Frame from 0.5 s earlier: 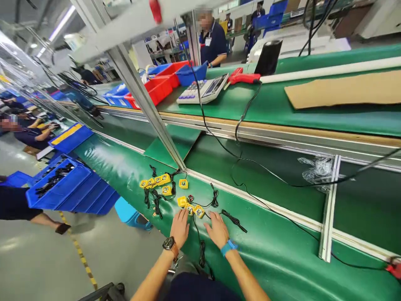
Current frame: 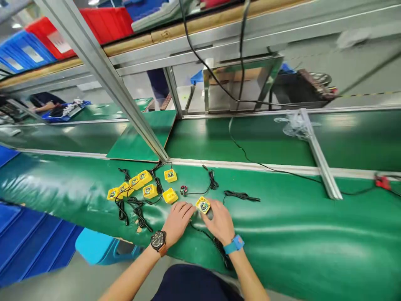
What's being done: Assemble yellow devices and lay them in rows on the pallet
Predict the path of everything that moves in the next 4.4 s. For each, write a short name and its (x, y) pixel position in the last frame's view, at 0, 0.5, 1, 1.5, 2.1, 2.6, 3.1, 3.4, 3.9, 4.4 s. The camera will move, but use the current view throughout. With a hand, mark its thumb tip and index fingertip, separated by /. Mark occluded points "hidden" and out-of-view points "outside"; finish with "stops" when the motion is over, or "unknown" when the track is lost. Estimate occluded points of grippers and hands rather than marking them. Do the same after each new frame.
yellow device with black cable: (196, 203) (210, 202) (195, 228) (196, 235) hidden hidden hidden hidden hidden hidden
yellow device with black cable: (203, 205) (281, 225) (216, 242) (210, 240) (204, 243) (209, 245) (210, 249) (212, 244) stops
yellow device with black cable: (170, 176) (170, 176) (170, 176) (170, 176) (170, 176) (170, 176) (172, 176) (168, 182) (165, 174) (159, 157)
yellow device with black cable: (150, 191) (150, 191) (150, 191) (150, 191) (150, 191) (150, 191) (150, 191) (150, 191) (148, 189) (127, 154)
left hand: (188, 217)/(196, 208) (212, 202)/(213, 188) (201, 225)/(199, 213) (199, 239)/(204, 219) (207, 253)/(210, 221) (220, 262)/(209, 233) (223, 260)/(209, 239) (218, 240)/(209, 238) (221, 241)/(212, 238) (229, 261)/(214, 229)
right hand: (204, 212)/(206, 201) (279, 221)/(285, 207) (228, 245)/(219, 224) (207, 240)/(214, 220) (211, 248)/(211, 217) (202, 206)/(198, 195) (174, 180)/(169, 168) (168, 185)/(162, 176) (153, 195)/(155, 184) (139, 155)/(149, 140)

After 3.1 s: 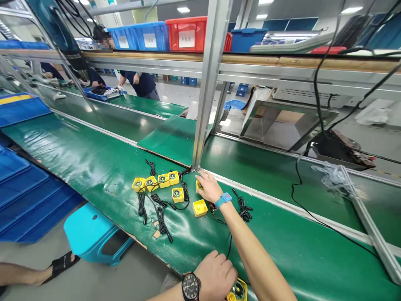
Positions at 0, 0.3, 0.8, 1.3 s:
yellow device with black cable: (238, 291) (242, 286) (243, 285) (255, 285)
yellow device with black cable: (199, 185) (193, 190) (206, 181) (234, 163)
yellow device with black cable: (178, 195) (178, 195) (176, 190) (218, 149)
left hand: outside/(229, 276) (239, 281)/(230, 275) (241, 284)/(232, 275) outside/(244, 265)
right hand: (199, 190)/(197, 176) (192, 193)/(187, 182) (175, 198)/(178, 187) (214, 153)/(220, 143)

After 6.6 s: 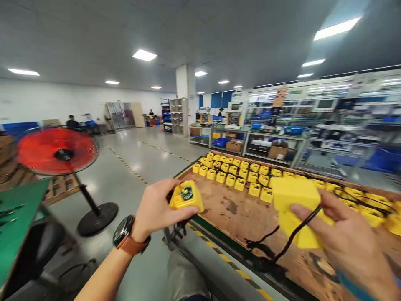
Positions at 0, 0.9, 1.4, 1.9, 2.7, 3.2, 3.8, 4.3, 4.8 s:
yellow device with black cable: hidden hidden hidden hidden hidden (285, 204) (281, 204) (262, 196) (280, 199)
yellow device with black cable: (187, 197) (227, 215) (229, 215) (238, 217) (299, 216) (295, 209) (296, 209) (278, 203) (298, 206)
yellow device with black cable: (307, 230) (316, 255) (329, 246) stops
yellow device with black cable: (294, 196) (307, 232) (314, 232) stops
left hand: (196, 205)/(183, 188) (233, 224)/(227, 210) (233, 228)/(232, 206) (240, 224)/(240, 213) (308, 225)/(294, 209) (293, 216)/(288, 199) (275, 204)/(271, 190) (258, 198)/(260, 189) (310, 236)/(306, 225)
right hand: (281, 199)/(288, 192) (304, 235)/(317, 243) (270, 228)/(261, 210) (272, 207)/(260, 198) (296, 193)/(288, 186) (291, 193)/(288, 188) (288, 213)/(288, 193) (276, 208)/(274, 191) (315, 252)/(324, 249)

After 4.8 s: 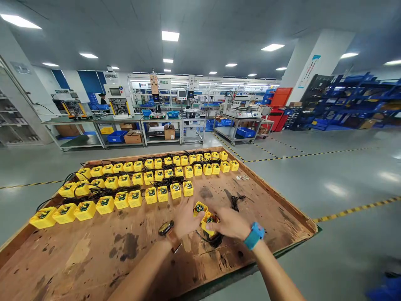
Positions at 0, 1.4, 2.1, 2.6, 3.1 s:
yellow device with black cable: (211, 223) (195, 251) (192, 247) (215, 225) (213, 183)
yellow device with black cable: (200, 210) (171, 244) hidden hidden hidden
left hand: (200, 212)/(196, 202) (164, 249)/(181, 230) (197, 272)/(191, 233) (224, 241)/(207, 222) (217, 188)/(206, 179)
right hand: (205, 225)/(208, 215) (195, 263)/(180, 235) (221, 219)/(220, 223) (212, 200)/(209, 199) unknown

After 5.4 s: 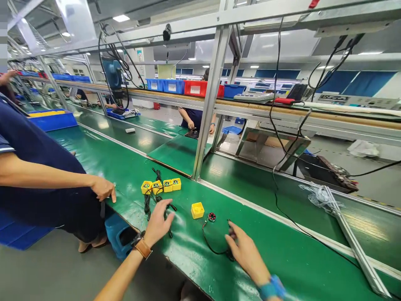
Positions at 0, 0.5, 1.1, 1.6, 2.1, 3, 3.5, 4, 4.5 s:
yellow plastic housing: (197, 211) (193, 213) (197, 230) (205, 262) (200, 260) (208, 254) stops
round circuit board assembly with black cable: (212, 217) (212, 219) (247, 212) (218, 251) (209, 261) (207, 257) (211, 265) (214, 273) (215, 281)
left hand: (172, 210)/(172, 201) (191, 218)/(195, 205) (196, 240)/(198, 216) (202, 281)/(205, 244) (201, 263)/(208, 250) (208, 267)/(201, 251) (200, 257)/(208, 258) (206, 270)/(212, 266) (212, 282)/(220, 274)
right hand: (229, 237)/(228, 224) (215, 223)/(213, 210) (254, 208)/(251, 207) (216, 258)/(212, 238) (207, 272)/(203, 247) (218, 271)/(214, 252) (217, 274)/(212, 266) (217, 287)/(210, 265) (214, 293)/(205, 268)

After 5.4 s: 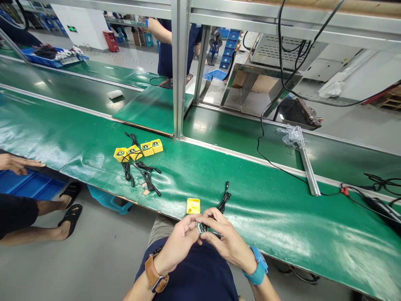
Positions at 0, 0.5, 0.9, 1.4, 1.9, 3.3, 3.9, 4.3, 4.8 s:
yellow plastic housing: (193, 206) (193, 206) (193, 206) (193, 206) (194, 215) (197, 215) (196, 215) (195, 215) (195, 202)
round circuit board assembly with black cable: (202, 227) (201, 226) (198, 228) (212, 212) (201, 215) (199, 218) (199, 219) (199, 220) (203, 210)
left hand: (205, 227)/(208, 218) (202, 223)/(206, 219) (200, 224)/(206, 221) (195, 213)/(184, 200) (198, 223)/(198, 203) (196, 223)/(199, 205) (194, 224)/(199, 205) (196, 224)/(199, 205) (180, 209)/(183, 196)
right hand: (202, 232)/(192, 220) (200, 233)/(195, 215) (198, 236)/(195, 228) (210, 217)/(212, 212) (200, 220)/(200, 214) (198, 221)/(198, 213) (200, 224)/(198, 215) (199, 222)/(196, 214) (199, 212)/(199, 206)

